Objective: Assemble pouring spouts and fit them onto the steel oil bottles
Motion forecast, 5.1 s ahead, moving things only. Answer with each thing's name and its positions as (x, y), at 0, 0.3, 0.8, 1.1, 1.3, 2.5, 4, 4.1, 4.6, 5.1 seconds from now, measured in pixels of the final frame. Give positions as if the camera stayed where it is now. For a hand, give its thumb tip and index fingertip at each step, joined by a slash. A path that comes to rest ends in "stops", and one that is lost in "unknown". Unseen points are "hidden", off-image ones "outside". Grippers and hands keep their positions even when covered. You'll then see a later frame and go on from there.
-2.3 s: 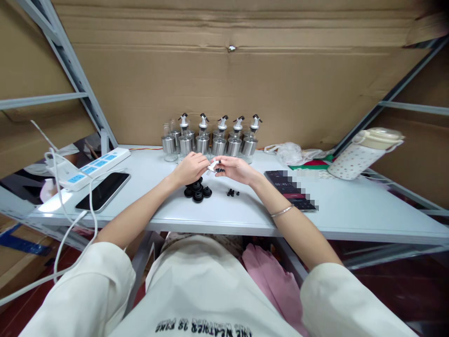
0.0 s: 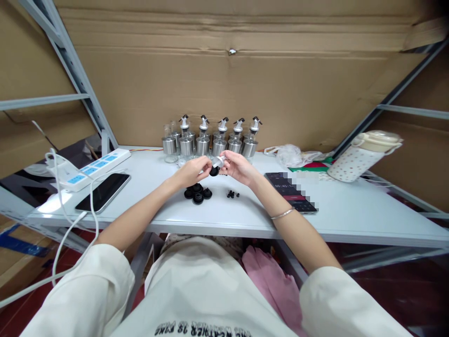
left hand: (208, 170)/(209, 171) (208, 174)/(212, 172) (206, 170)/(209, 167) (208, 170)/(209, 167) (207, 171)/(209, 165) (210, 167)/(213, 159) (207, 175)/(203, 176) stops
right hand: (224, 152)/(220, 158) (225, 151)/(221, 156) (227, 148)/(225, 153) (224, 151)/(222, 156) (222, 154)/(220, 159) (217, 166)/(216, 160) (214, 176)/(214, 168) stops

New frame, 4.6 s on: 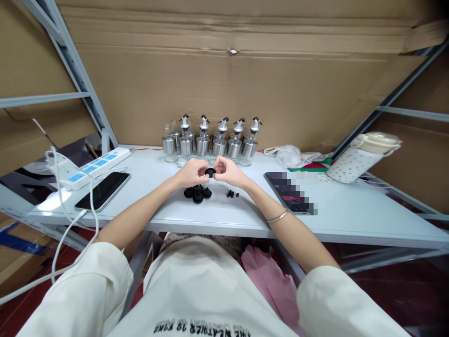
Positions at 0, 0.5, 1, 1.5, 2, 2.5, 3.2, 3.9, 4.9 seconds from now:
silver pouring spout: hidden hidden (211, 157) (210, 163) (211, 164) (212, 165) stops
black spout lever: (227, 171) (227, 171) (227, 171) (227, 171) (227, 171) (225, 170) (216, 163) stops
left hand: (206, 177)/(201, 175) (207, 175)/(201, 175) (211, 172)/(208, 164) (208, 173)/(212, 165) (207, 174)/(213, 168) (202, 173)/(211, 170) (201, 174)/(215, 158) stops
right hand: (214, 177)/(217, 169) (213, 176)/(217, 168) (213, 171)/(218, 164) (231, 162)/(227, 162) (229, 171)/(228, 169) (229, 169)/(228, 168) (216, 163)/(220, 162) stops

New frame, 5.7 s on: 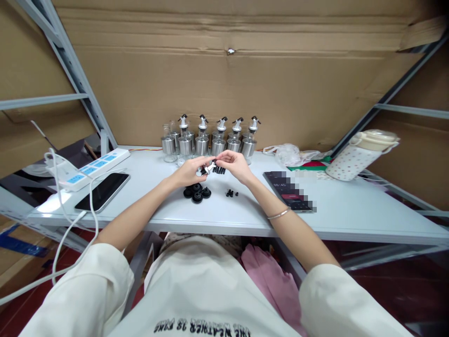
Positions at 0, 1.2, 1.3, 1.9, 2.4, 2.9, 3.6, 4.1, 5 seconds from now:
silver pouring spout: (210, 168) (207, 166) (207, 166) (207, 165) (205, 163) (206, 165) (207, 167) (208, 164) (232, 156)
round black stopper: (203, 170) (202, 169) (202, 169) (201, 169) (199, 167) (200, 169) (201, 170) (202, 167) (230, 161)
black spout lever: (214, 161) (212, 159) (212, 160) (211, 158) (211, 160) (212, 160) (213, 159) (212, 159) (234, 153)
left hand: (204, 174)/(216, 158) (202, 173)/(212, 157) (202, 173)/(211, 157) (202, 172)/(210, 155) (200, 171)/(208, 155) (201, 173)/(211, 152) (201, 174)/(211, 157) (202, 171)/(210, 152) (173, 150)/(160, 141)
right hand: (216, 163)/(218, 160) (215, 165)/(213, 160) (215, 166)/(211, 161) (213, 164)/(206, 162) (214, 166)/(210, 163) (214, 166)/(210, 160) (215, 167)/(209, 163) (213, 162)/(209, 160) (231, 144)/(234, 159)

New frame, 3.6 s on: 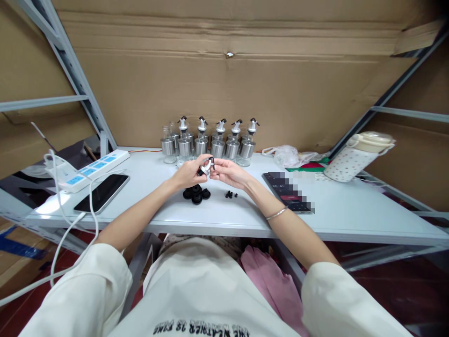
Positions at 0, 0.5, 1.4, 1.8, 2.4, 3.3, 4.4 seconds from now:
silver pouring spout: (206, 168) (207, 166) (231, 158) (236, 157) (232, 158) (231, 162) (216, 142)
round black stopper: (201, 171) (201, 169) (229, 163) (235, 164) (229, 165) (229, 172) (214, 154)
black spout lever: (212, 161) (211, 160) (234, 154) (238, 153) (234, 153) (235, 154) (220, 132)
steel and glass oil bottle: (168, 147) (168, 147) (166, 147) (158, 135) (219, 194) (221, 198) (211, 178)
left hand: (201, 176)/(210, 159) (202, 173)/(209, 154) (173, 152)/(160, 143) (171, 145)/(159, 138) (219, 212)/(218, 186) (222, 216)/(219, 191) (215, 195)/(206, 168)
right hand: (214, 168)/(208, 165) (212, 164)/(209, 161) (230, 146)/(233, 161) (234, 145)/(240, 160) (233, 143)/(233, 152) (234, 136)/(231, 153) (270, 112)/(240, 121)

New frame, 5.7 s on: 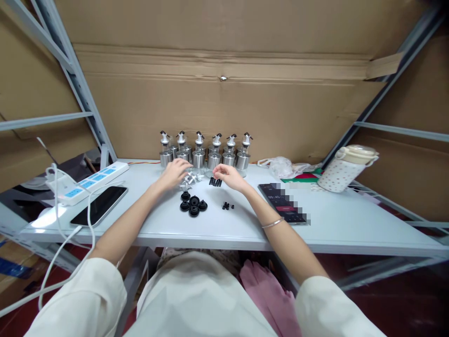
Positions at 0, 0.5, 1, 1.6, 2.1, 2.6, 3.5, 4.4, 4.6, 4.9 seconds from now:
silver pouring spout: hidden (195, 178) (194, 178) (208, 175) (213, 182) (212, 181) (214, 182) (213, 178) stops
small black spout plug: (232, 207) (232, 207) (232, 207) (232, 207) (232, 207) (232, 206) (220, 177) (218, 173) stops
left hand: (186, 171)/(191, 166) (192, 179)/(196, 178) (191, 180)/(198, 178) (205, 176)/(202, 172) (210, 186)/(204, 186) (207, 183)/(205, 184) (207, 184)/(209, 185) (207, 182)/(208, 184) (202, 180)/(203, 175) (181, 169)/(184, 170)
right hand: (217, 175)/(215, 174) (217, 171)/(217, 171) (217, 172)/(217, 171) (210, 177)/(211, 176) (214, 180)/(216, 183) (236, 211)/(232, 205) (222, 175)/(219, 176) (216, 170)/(214, 175) stops

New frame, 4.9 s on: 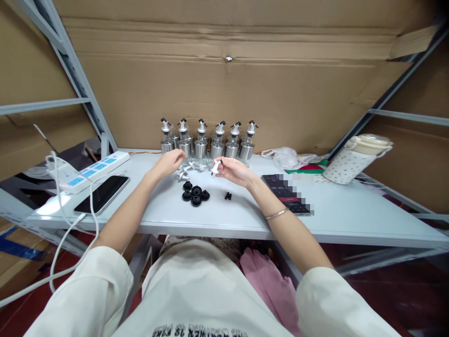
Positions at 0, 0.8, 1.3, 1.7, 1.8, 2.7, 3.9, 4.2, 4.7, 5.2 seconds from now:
silver pouring spout: (215, 167) (223, 161) (215, 160) (216, 158) (216, 159) (213, 168) (210, 168) stops
small black spout plug: (221, 162) hidden hidden hidden hidden (216, 173) (212, 172) (212, 172) hidden hidden
round black stopper: (196, 191) (197, 190) (206, 164) (206, 160) (206, 160) (205, 165) stops
left hand: (182, 159)/(185, 160) (200, 194)/(200, 189) (204, 162)/(206, 160) (202, 161)/(205, 156) (201, 161)/(204, 157) (202, 162)/(209, 160) (202, 163)/(208, 162) (203, 162)/(209, 162) (207, 172)/(207, 166) (205, 171)/(204, 169)
right hand: (218, 157)/(216, 163) (225, 147)/(223, 158) (222, 152)/(218, 158) (220, 155)/(217, 157) (219, 157)/(217, 157) (215, 170)/(213, 170) (212, 167)/(211, 169) (212, 166)/(212, 170) (207, 173)/(208, 167) (208, 170)/(211, 165)

